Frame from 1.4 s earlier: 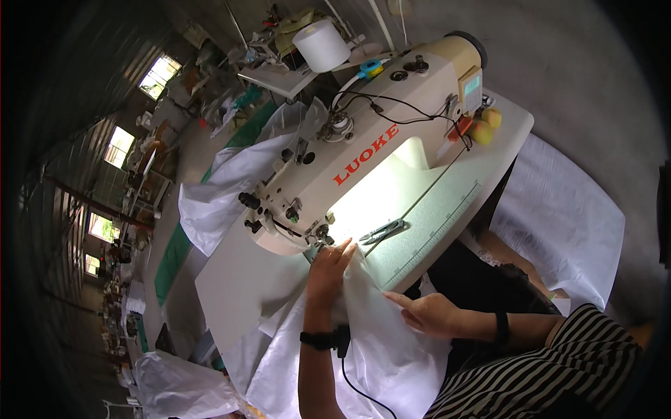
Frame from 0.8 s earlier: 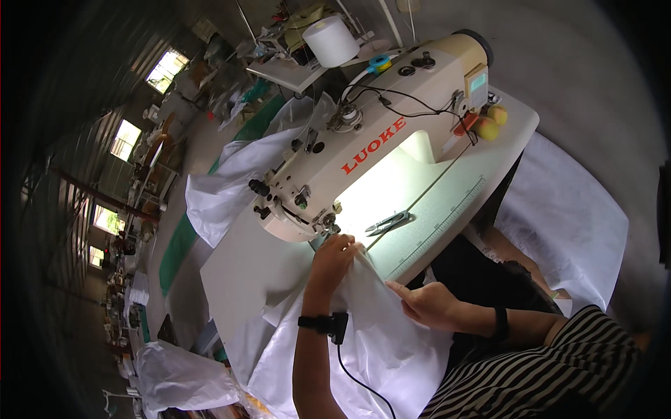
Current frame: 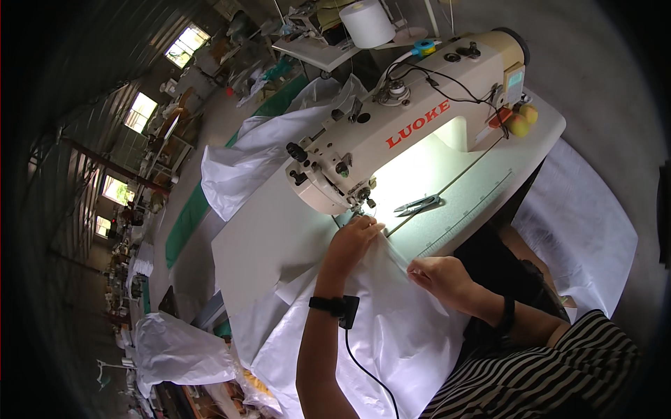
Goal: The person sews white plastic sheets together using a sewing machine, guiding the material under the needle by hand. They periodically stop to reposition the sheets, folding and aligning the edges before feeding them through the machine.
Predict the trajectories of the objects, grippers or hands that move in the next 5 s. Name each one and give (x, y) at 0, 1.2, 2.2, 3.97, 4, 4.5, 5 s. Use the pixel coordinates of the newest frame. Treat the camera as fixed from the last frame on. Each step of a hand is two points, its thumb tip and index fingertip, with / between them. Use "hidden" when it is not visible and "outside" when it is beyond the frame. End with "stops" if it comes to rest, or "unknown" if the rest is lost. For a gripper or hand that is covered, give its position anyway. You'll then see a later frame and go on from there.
white plastic sheets: (362, 335) (341, 324) (338, 318) hidden hidden (337, 321) (339, 326)
left hand: (375, 236)/(378, 229) (383, 247)/(369, 224) (384, 242)/(368, 227) unknown
right hand: (413, 276)/(416, 271) (400, 261)/(397, 255) (396, 244)/(392, 238) (375, 193)/(380, 189) (376, 195)/(381, 190) (378, 218)/(377, 215) (377, 216)/(377, 213)

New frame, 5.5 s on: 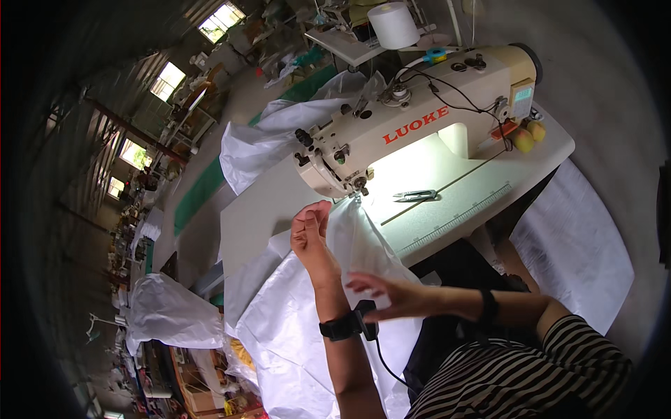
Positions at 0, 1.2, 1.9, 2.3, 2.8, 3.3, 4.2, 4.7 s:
white plastic sheets: (320, 309) (320, 309) (339, 301) (326, 305) (328, 319) (329, 316) (326, 311) (321, 315)
left hand: (313, 212)/(322, 208) (342, 306)/(345, 297) (263, 280)/(248, 272) (365, 358)/(372, 344) (330, 367)/(336, 361) (362, 359)/(367, 356) (302, 360)/(297, 354) (301, 319)/(281, 317)
right hand: (365, 315)/(351, 285) (424, 314)/(413, 299) (444, 337)/(439, 330) (417, 319)/(412, 311) (414, 336)/(408, 319) (383, 370)/(380, 365) (364, 331)/(359, 310) (350, 318)/(346, 313)

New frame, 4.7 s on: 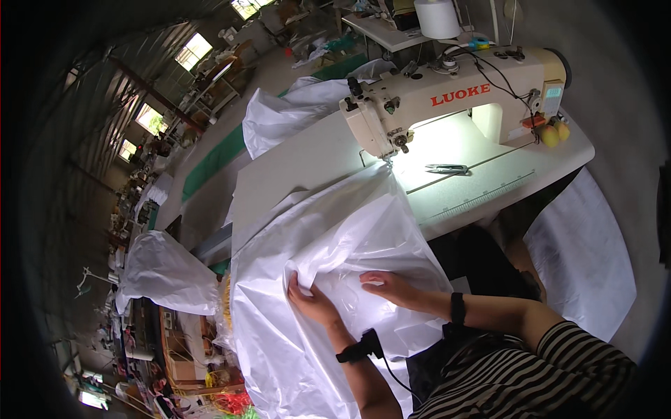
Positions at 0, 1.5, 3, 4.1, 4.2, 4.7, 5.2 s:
white plastic sheets: (330, 283) (351, 277) (338, 253) (330, 269) (341, 257) (337, 258) (339, 238)
left hand: (311, 283)/(290, 278) (406, 339)/(409, 338) (414, 266)/(417, 263) (256, 313)/(225, 325) (266, 301)/(263, 297) (198, 266)/(195, 266) (268, 192)/(247, 171)
right hand: (363, 288)/(359, 283) (443, 334)/(439, 319) (416, 236)/(412, 212) (483, 307)/(475, 300) (491, 309)/(484, 306) (467, 320)/(460, 314) (461, 319)/(461, 311)

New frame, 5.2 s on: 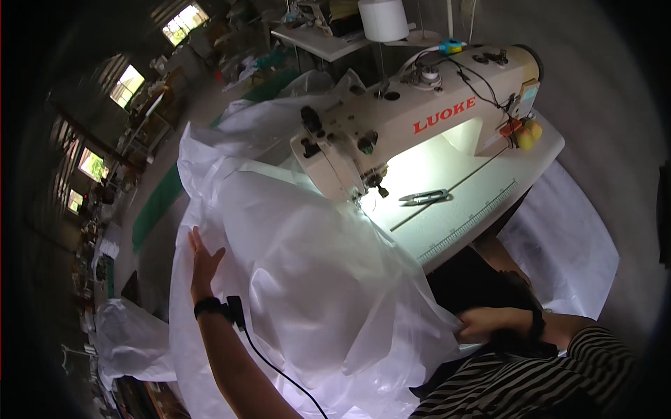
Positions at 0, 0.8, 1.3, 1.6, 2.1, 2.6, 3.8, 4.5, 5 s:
white plastic sheets: (309, 288) (298, 326) (294, 329) (298, 326) (311, 339) (320, 333) (298, 317) (280, 293) (294, 306)
left hand: (218, 249)/(190, 228) (347, 361)/(328, 363) (288, 354)/(275, 346) (343, 398)/(339, 390) (390, 418)/(388, 411) (438, 389)/(441, 388) (444, 375)/(443, 371) (392, 292)/(392, 280) (391, 359)/(383, 354)
right hand: (459, 340)/(455, 330) (422, 351)/(417, 349) (459, 379)/(450, 381) (475, 352)/(468, 346) (462, 387)/(451, 384) (465, 406)/(464, 400) (409, 303)/(397, 271) (384, 255)/(373, 228) (469, 303)/(462, 296)

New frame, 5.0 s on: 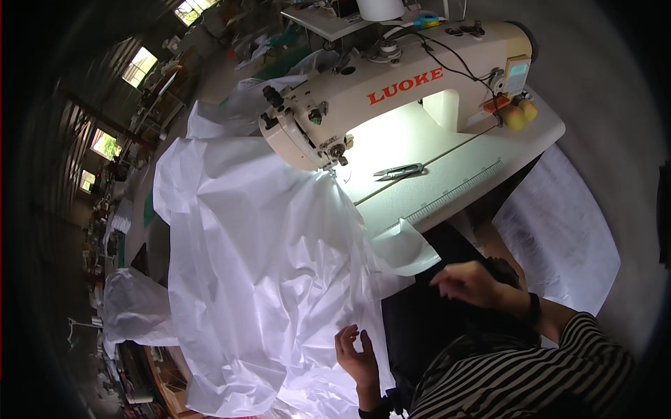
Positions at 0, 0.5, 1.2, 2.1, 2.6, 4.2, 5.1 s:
white plastic sheets: (273, 272) (275, 282) (275, 280) (279, 271) (279, 275) (269, 271) (262, 250)
left hand: (362, 334)/(354, 328) (349, 324)/(331, 314) (386, 345)/(381, 340) (387, 329)/(381, 328) (383, 333)/(379, 329) (398, 328)/(399, 325) (327, 264)/(300, 243)
right hand: (441, 285)/(434, 277) (404, 344)/(405, 336) (443, 294)/(439, 273) (441, 241)/(431, 217) (423, 335)/(437, 314) (384, 261)/(373, 263) (374, 253)/(365, 226)

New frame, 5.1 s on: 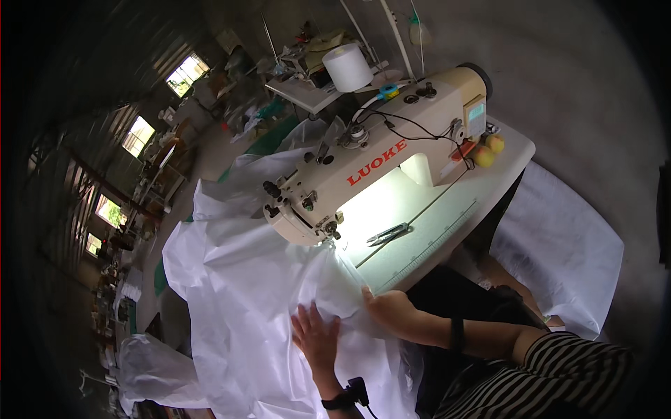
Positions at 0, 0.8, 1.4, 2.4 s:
right hand: (378, 305)/(367, 284) (354, 273)/(347, 258) (351, 274)/(341, 256) (354, 345)/(365, 341)

